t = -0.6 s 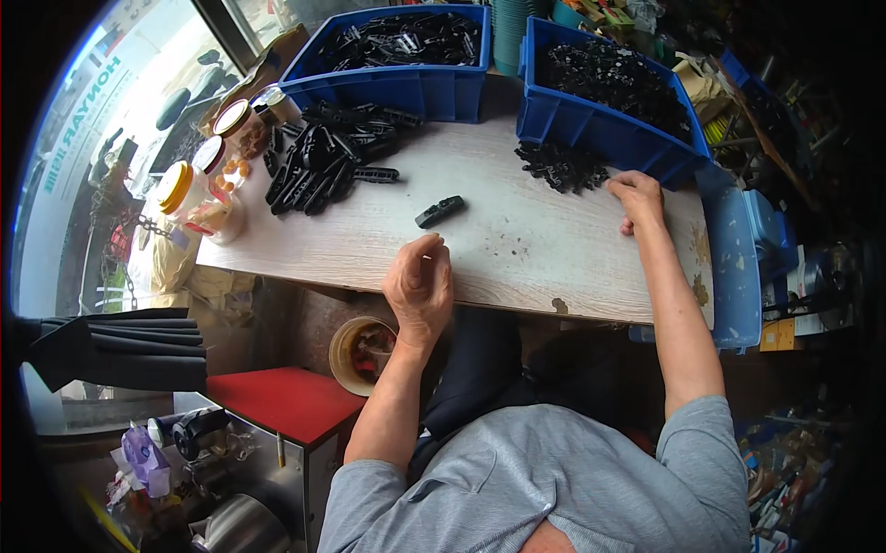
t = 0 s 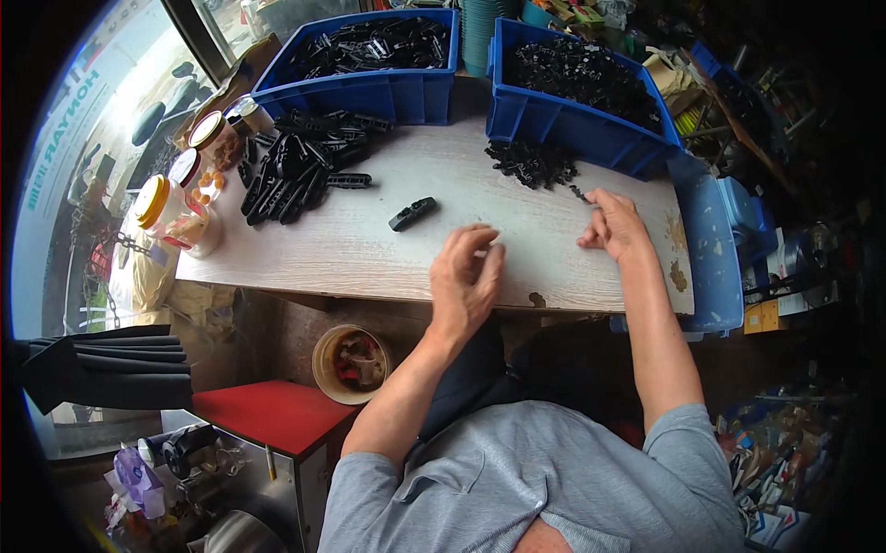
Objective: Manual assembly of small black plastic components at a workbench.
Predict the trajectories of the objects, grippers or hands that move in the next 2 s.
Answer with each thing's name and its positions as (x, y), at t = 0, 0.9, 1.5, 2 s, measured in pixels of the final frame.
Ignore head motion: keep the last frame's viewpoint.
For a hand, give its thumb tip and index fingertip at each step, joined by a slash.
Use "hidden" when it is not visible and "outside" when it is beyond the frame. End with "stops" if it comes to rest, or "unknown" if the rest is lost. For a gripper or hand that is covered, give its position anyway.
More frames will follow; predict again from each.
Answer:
long black plastic housing: (413, 213) (413, 213) (402, 203) (444, 214)
small black plastic clip: (579, 194) (538, 225) (538, 226) (532, 222)
left hand: (497, 246)/(493, 232) (529, 217)/(530, 219) (429, 220)/(417, 207) (444, 225)/(438, 212)
right hand: (590, 191)/(584, 199) (545, 224)/(546, 222) stops

